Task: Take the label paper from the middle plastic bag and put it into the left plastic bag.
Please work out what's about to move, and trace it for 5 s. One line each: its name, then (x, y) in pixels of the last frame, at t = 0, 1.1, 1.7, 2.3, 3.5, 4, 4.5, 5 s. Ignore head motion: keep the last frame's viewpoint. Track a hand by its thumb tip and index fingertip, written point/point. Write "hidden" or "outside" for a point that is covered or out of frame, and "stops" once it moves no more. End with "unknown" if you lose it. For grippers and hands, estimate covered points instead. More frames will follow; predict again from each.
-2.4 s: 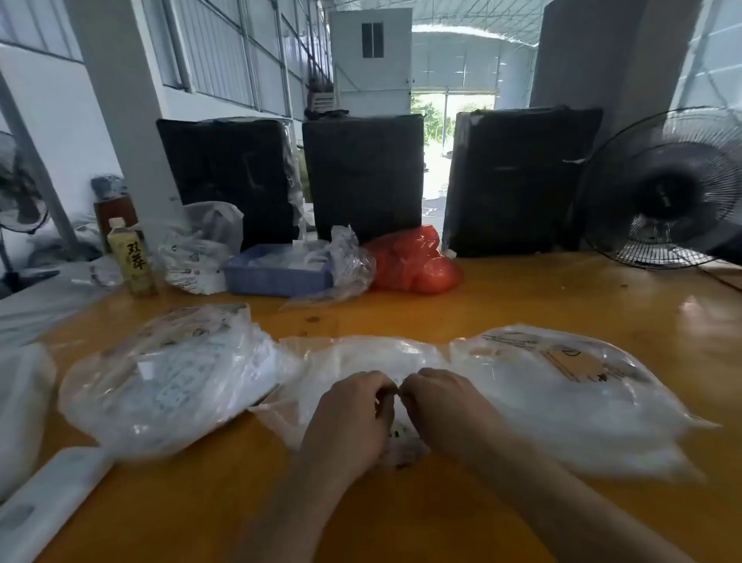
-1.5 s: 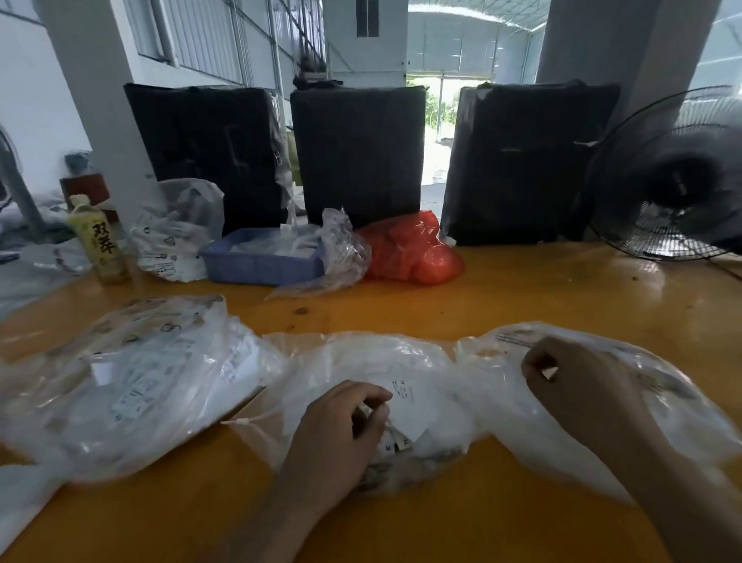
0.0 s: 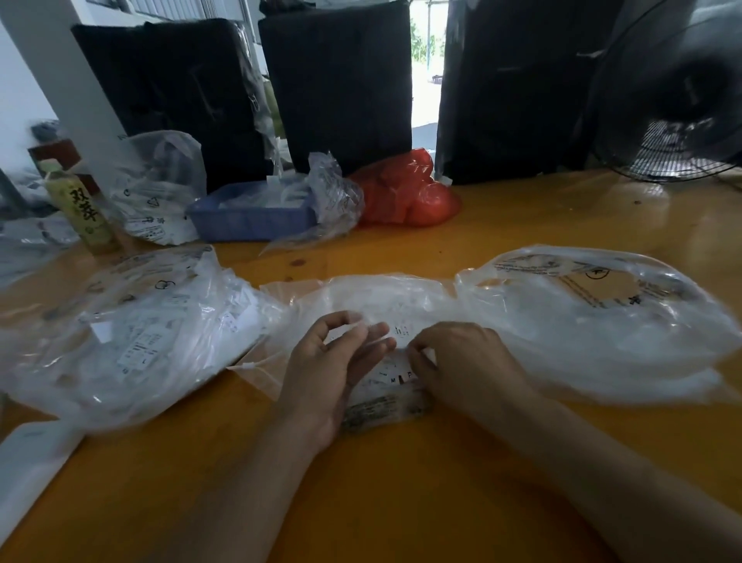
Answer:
white printed label: hidden (442, 321) (439, 309) (423, 323) (391, 364) (372, 322) (248, 325) (119, 328)
small clear plastic sleeve: (371, 334) (384, 334) (393, 339) (396, 349) (392, 365) (373, 322) hidden hidden
left hand: (363, 325)/(365, 320) (379, 330)/(386, 324) (397, 335)/(402, 321) (400, 343)/(401, 328) (392, 336)/(388, 323) (368, 326)/(377, 303) (141, 340)/(146, 327) (271, 287)/(279, 285)
right hand: (405, 344)/(403, 337) (442, 299)/(447, 311) (441, 310)/(430, 290) (428, 327)/(419, 297) (400, 352)/(395, 342) (433, 316)/(444, 298) (548, 315)/(546, 313) (537, 313)/(532, 322)

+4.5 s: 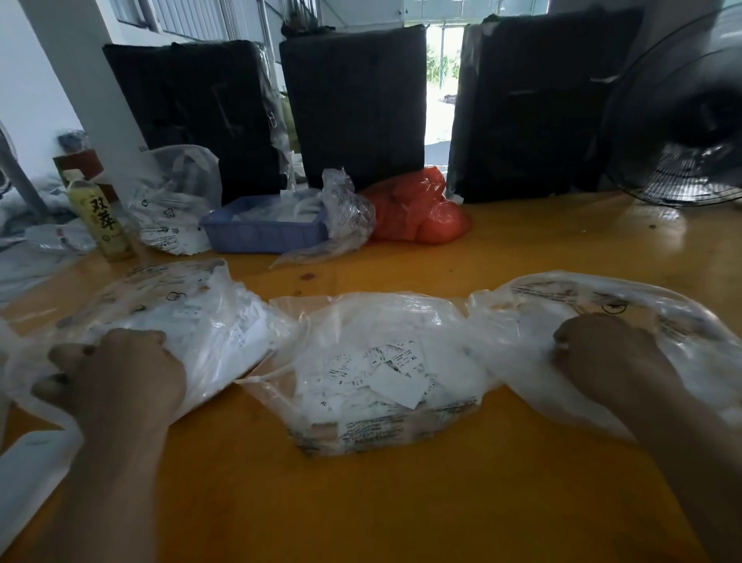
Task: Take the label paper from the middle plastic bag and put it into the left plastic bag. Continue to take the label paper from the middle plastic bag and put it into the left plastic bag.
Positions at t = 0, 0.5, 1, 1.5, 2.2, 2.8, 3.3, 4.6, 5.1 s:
white printed label: (257, 343) (129, 342) stops
white printed label: (398, 385) (398, 385) (398, 385) (398, 385) (398, 385) (424, 369) (433, 341) (443, 337) (432, 345)
small clear plastic sleeve: hidden hidden (433, 336) (405, 354) (370, 348) (374, 355) (382, 359) (395, 362) (397, 366)
left hand: (149, 352)/(155, 339) (282, 304)/(290, 302) (407, 340)/(407, 319) (383, 335)/(393, 341) (361, 339)/(367, 331) (364, 347)/(365, 343) (372, 349)/(374, 343) (388, 352)/(398, 348) (393, 353)/(401, 349)
right hand: (563, 342)/(560, 339) (551, 339)/(546, 348) (447, 343)/(446, 326) (427, 345)/(431, 361) (399, 390)/(404, 367) (420, 357)/(432, 359) (433, 357)/(438, 332) (448, 342)/(446, 330) (441, 345)/(440, 336)

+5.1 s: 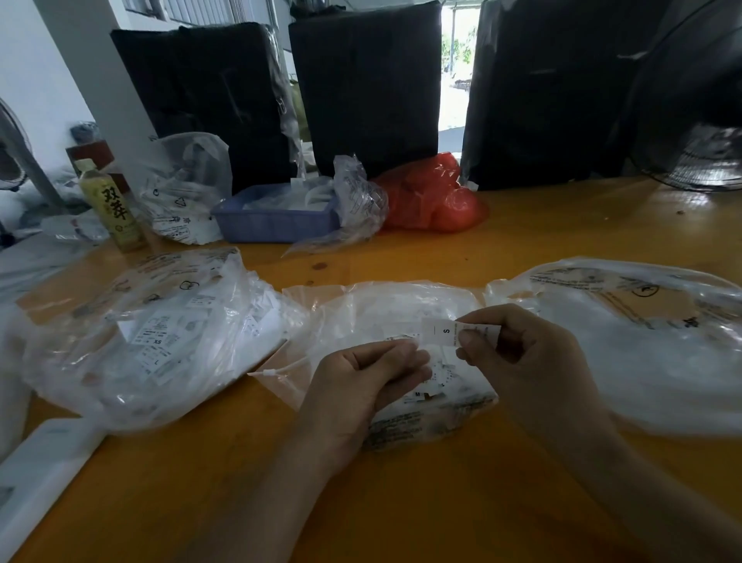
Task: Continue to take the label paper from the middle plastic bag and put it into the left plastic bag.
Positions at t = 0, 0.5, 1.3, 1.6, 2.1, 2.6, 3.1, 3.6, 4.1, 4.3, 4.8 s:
white printed label: (458, 334) (429, 363) (400, 347) (178, 298) (160, 314) (141, 332) stops
white printed label: hidden hidden (427, 375) (427, 375) (427, 375) hidden hidden hidden hidden (430, 348) (455, 339)
small clear plastic sleeve: (415, 356) (426, 366) (399, 347) (178, 298) hidden hidden hidden hidden hidden hidden hidden
small clear plastic sleeve: hidden hidden hidden hidden hidden (448, 362) (403, 344) (420, 355) (384, 349) (389, 351) (402, 356)
left hand: (412, 343)/(419, 339) (423, 354)/(422, 338) (400, 349)/(410, 320) (164, 307)/(172, 283) (192, 299)/(188, 291) (460, 363)/(434, 325) (413, 331)/(420, 336) (416, 348)/(415, 341) (393, 337)/(389, 339) (394, 335)/(397, 331) (401, 341)/(407, 341)
right hand: (462, 336)/(462, 325) (445, 351)/(430, 331) (453, 336)/(456, 316) (577, 321)/(572, 318) (572, 287)/(564, 291) (450, 338)/(458, 328) (439, 349)/(441, 357) (430, 346)/(432, 345) (417, 377)/(417, 346) (430, 348)/(428, 328) (448, 345)/(464, 324)

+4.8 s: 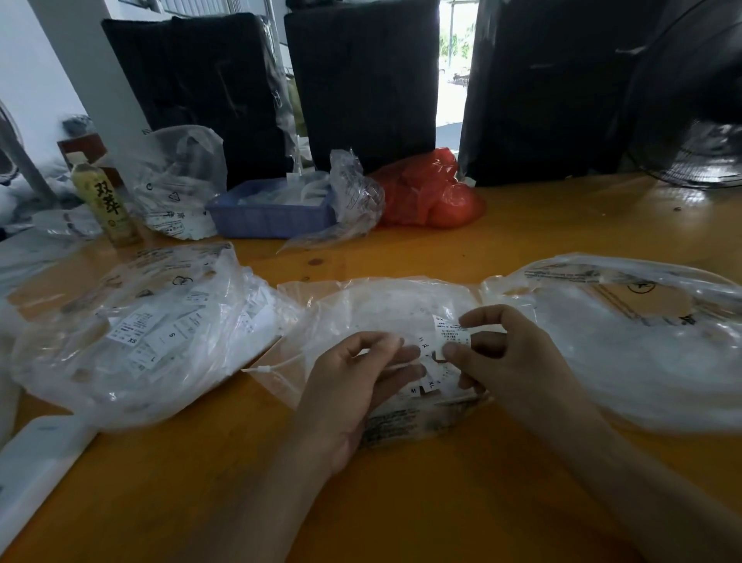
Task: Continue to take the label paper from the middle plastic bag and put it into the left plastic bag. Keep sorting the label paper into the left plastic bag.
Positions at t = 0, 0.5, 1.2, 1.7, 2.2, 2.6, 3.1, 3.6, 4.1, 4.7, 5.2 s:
white printed label: (451, 335) (453, 319) (451, 322) (442, 335) (441, 336) (442, 346) (441, 344) (437, 349) (423, 371) (407, 343) (139, 315)
small clear plastic sleeve: (398, 353) (410, 355) (414, 357) (421, 365) (422, 369) (419, 372) (421, 371) (426, 369) (424, 370) (408, 342) hidden
left hand: (396, 337)/(403, 338) (421, 346)/(415, 340) (416, 352)/(415, 345) (423, 362)/(422, 351) (424, 361)/(419, 348) (418, 355)/(417, 346) (420, 359)/(417, 347) (419, 353)/(413, 338) (419, 352)/(416, 340) (401, 342)/(399, 312) (169, 327)/(173, 314)
right hand: (444, 342)/(460, 320) (457, 333)/(468, 301) (463, 329)/(462, 320) (463, 335)/(455, 326) (467, 332)/(459, 323) (464, 333)/(451, 326) (465, 332)/(459, 322) (460, 335)/(457, 327) (439, 349)/(442, 341) (457, 329)/(467, 319) (584, 333)/(582, 334)

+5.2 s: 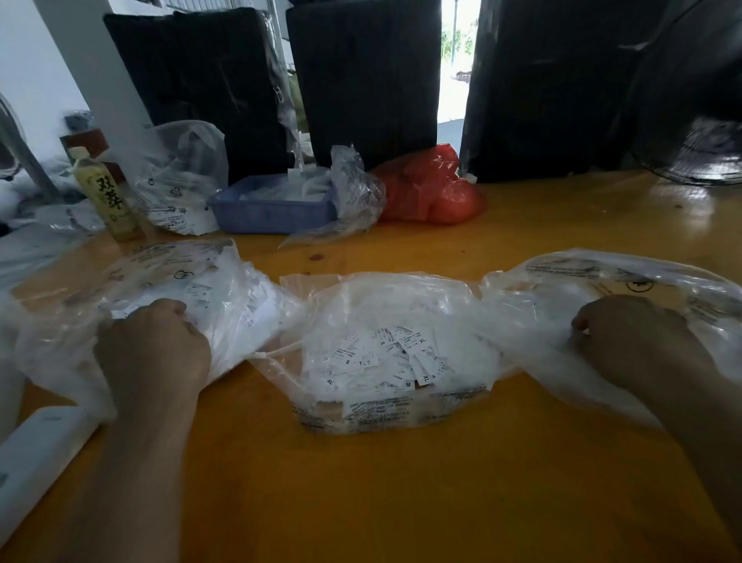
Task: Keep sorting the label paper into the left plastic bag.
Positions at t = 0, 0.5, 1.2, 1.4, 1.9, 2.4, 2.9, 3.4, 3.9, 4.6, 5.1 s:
white printed label: (141, 308) (136, 322) stops
white printed label: hidden hidden hidden hidden hidden hidden (423, 327) (480, 314) (458, 323) (439, 344) (438, 353)
small clear plastic sleeve: hidden hidden (429, 347) (406, 350) (413, 346) (381, 333) (393, 341) (404, 344) (416, 353) (424, 365) (424, 369)
left hand: (171, 320)/(175, 307) (297, 281)/(308, 282) (414, 327)/(431, 330) (399, 325)/(402, 321) (406, 332)/(407, 326) (389, 317)/(395, 320) (397, 333)/(400, 331) (397, 336)/(401, 325) (415, 346)/(413, 334) (421, 350)/(421, 340) (420, 345)/(421, 338)
right hand: (582, 328)/(580, 330) (577, 300)/(553, 273) (441, 344)/(438, 325) (423, 360)/(426, 349) (429, 339)/(429, 345) (413, 362)/(414, 346) (441, 337)/(441, 321) (466, 323)/(466, 320) (461, 326)/(457, 298) (461, 335)/(439, 319) (464, 339)/(436, 327)

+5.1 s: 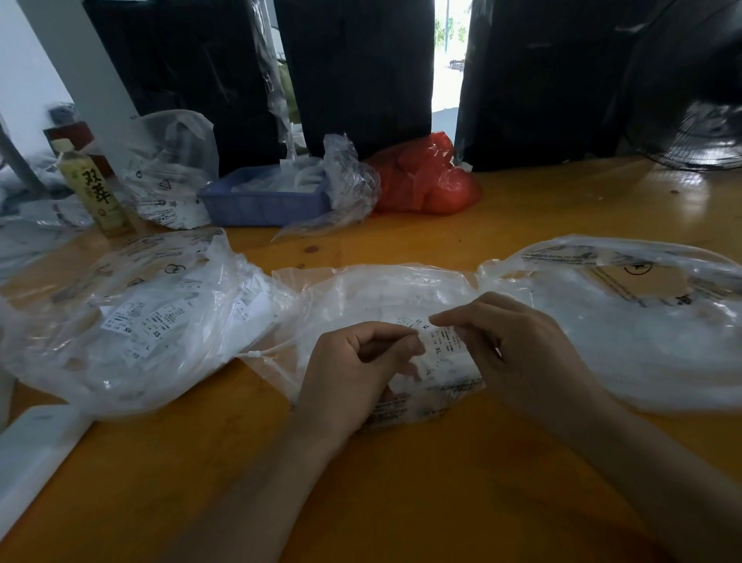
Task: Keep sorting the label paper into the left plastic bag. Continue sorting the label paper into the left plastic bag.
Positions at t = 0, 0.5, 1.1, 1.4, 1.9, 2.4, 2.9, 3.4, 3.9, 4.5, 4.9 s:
white printed label: (436, 342) (416, 352) (372, 302) (169, 290) (145, 305) (120, 322) stops
white printed label: hidden hidden hidden hidden hidden hidden hidden hidden hidden (416, 337) (453, 294)
small clear plastic sleeve: (422, 359) (417, 352) (373, 302) (169, 290) hidden hidden hidden hidden hidden hidden hidden
small clear plastic sleeve: hidden hidden hidden hidden hidden (491, 276) (429, 332) (378, 327) (377, 333) (378, 335) (397, 333)
left hand: (417, 335)/(419, 328) (411, 330)/(413, 323) (361, 308)/(370, 275) (139, 293)/(158, 277) (165, 308)/(172, 295) (395, 303)/(403, 282) (407, 325)/(419, 316) (372, 311)/(377, 313) (371, 319)/(377, 319) (375, 322)/(373, 312) (380, 316)/(395, 318)
right hand: (462, 328)/(434, 316) (441, 328)/(444, 322) (468, 302)/(465, 289) (578, 303)/(576, 293) (580, 286)/(582, 305) (516, 262)/(518, 294) (450, 312)/(451, 342) (592, 282)/(625, 313) (405, 316)/(407, 303) (432, 328)/(430, 324) (455, 297)/(471, 266)

